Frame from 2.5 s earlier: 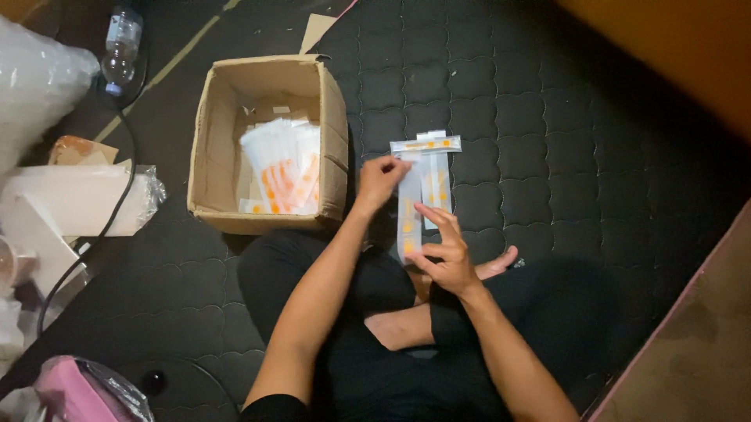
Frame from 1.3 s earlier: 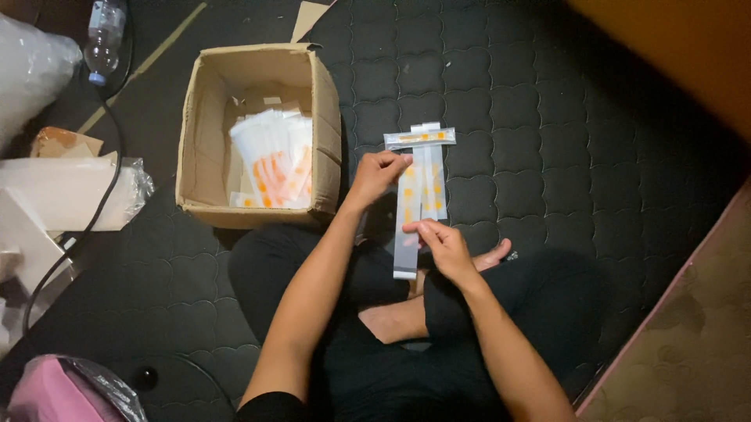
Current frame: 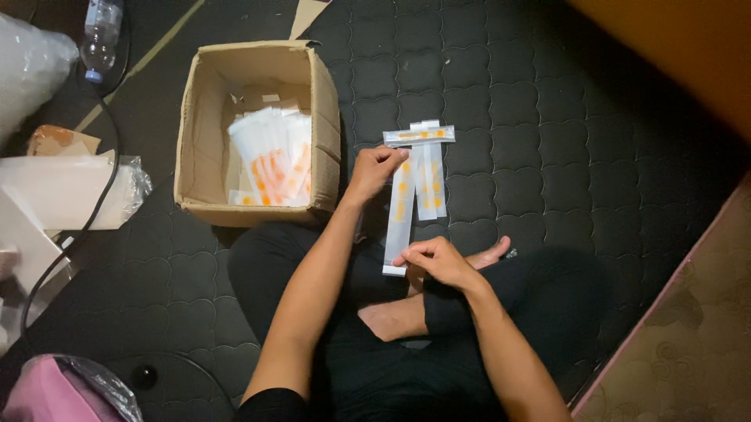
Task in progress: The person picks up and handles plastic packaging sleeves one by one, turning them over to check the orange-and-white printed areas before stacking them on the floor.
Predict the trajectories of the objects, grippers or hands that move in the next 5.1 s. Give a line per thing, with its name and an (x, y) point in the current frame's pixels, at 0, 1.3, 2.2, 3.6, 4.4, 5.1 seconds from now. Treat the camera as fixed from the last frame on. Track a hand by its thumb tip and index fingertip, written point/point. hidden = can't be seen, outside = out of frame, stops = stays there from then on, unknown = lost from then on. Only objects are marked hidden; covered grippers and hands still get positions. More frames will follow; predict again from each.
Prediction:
translucent plastic sleeve with orange print: (400, 211) (461, 213) (439, 200) (431, 218) (406, 186) (406, 189)
left hand: (406, 152)/(404, 161) (421, 213)/(422, 210) (377, 197)/(380, 201) (440, 208)/(434, 221) (414, 135)/(409, 151) (413, 138)/(410, 151)
right hand: (402, 254)/(395, 266) (438, 206)/(441, 211) (474, 196)/(473, 193) (420, 220)/(414, 227) (399, 240)/(393, 259) (396, 240)/(387, 257)

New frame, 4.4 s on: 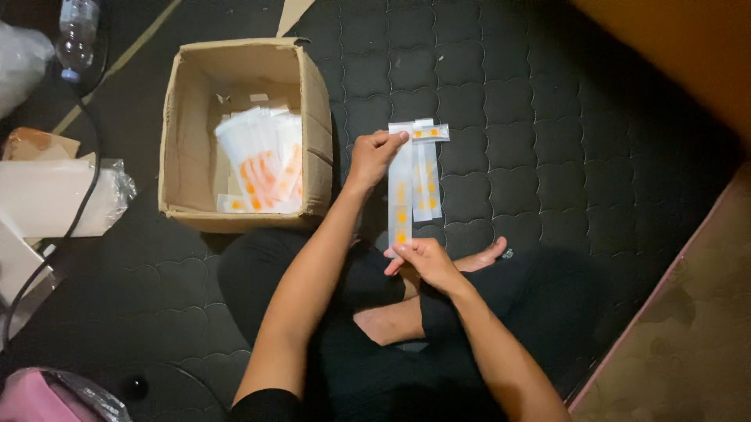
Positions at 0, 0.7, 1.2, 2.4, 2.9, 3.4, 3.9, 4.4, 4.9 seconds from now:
translucent plastic sleeve with orange print: (400, 188) (400, 191) (402, 181) (452, 222) (441, 234) (460, 198) (460, 180) (424, 180) (425, 176)
left hand: (408, 136)/(403, 151) (407, 138)/(404, 152) (390, 135)/(391, 144) (397, 215)/(395, 214) (375, 214)/(373, 214) (383, 177)/(378, 171) (374, 165)/(375, 163) (357, 167)/(356, 164) (362, 167)/(364, 166)
right hand: (394, 243)/(388, 263) (392, 243)/(382, 261) (408, 235)/(404, 238) (488, 213)/(486, 219) (486, 237)/(485, 242) (506, 196)/(510, 195) (506, 167)/(508, 160) (471, 179)/(470, 169) (465, 173)/(465, 166)

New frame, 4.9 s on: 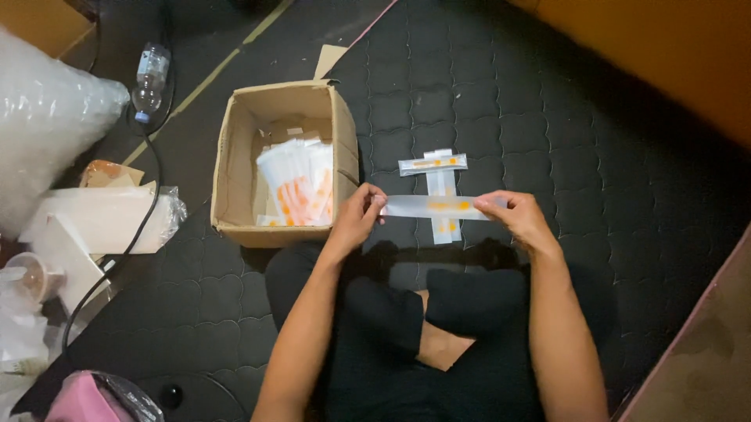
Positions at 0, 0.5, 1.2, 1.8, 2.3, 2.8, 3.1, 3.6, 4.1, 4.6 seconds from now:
translucent plastic sleeve with orange print: (439, 207) (442, 233) (478, 185) (457, 184) (459, 189) (458, 194) (455, 193) (444, 194) stops
short clear packet with orange print: (433, 164) (433, 164) (433, 163) (415, 146) (426, 155) (440, 162) (439, 167) stops
left hand: (383, 199)/(384, 198) (405, 203)/(406, 199) (427, 162)/(425, 156) (398, 156)/(396, 153) (409, 169)/(406, 163) (421, 169)/(419, 168) (422, 167)/(419, 168) (368, 92)/(363, 104) (284, 194)/(266, 178) (272, 164)/(270, 169)
right hand: (476, 204)/(476, 198) (441, 234)/(439, 222) (476, 192)/(474, 183) (458, 186)/(459, 183) (456, 193)/(465, 193) (451, 198)/(462, 193) (448, 197)/(459, 193) (452, 188)/(460, 190) (451, 190)/(457, 192) (449, 197)/(453, 197)

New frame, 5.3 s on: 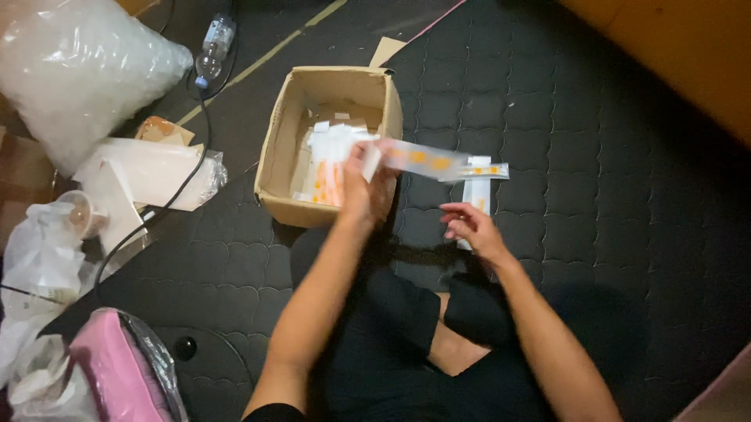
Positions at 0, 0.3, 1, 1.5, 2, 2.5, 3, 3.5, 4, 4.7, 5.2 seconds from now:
translucent plastic sleeve with orange print: (405, 156) (473, 212) (483, 213) (466, 204) (467, 205) (485, 247) (464, 245) (448, 224) (444, 228) (480, 211) (509, 244)
left hand: (389, 142)/(380, 146) (471, 210)/(462, 215) (436, 203)/(433, 205) (419, 195)/(418, 201) (420, 195)/(419, 202) (453, 282)/(452, 271) (479, 210)/(478, 211) (451, 164)/(450, 166) (450, 167)/(449, 167) (436, 172)/(435, 171) (461, 236)/(463, 233)
right hand: (448, 221)/(444, 205) (478, 211)/(477, 218) (495, 212)/(498, 221) (522, 210)/(520, 211) (523, 210)/(521, 210) (512, 209)/(512, 211) (474, 217)/(475, 221) (443, 268)/(443, 264) (433, 276)/(431, 272) (510, 242)/(511, 247) (480, 245)/(480, 245)

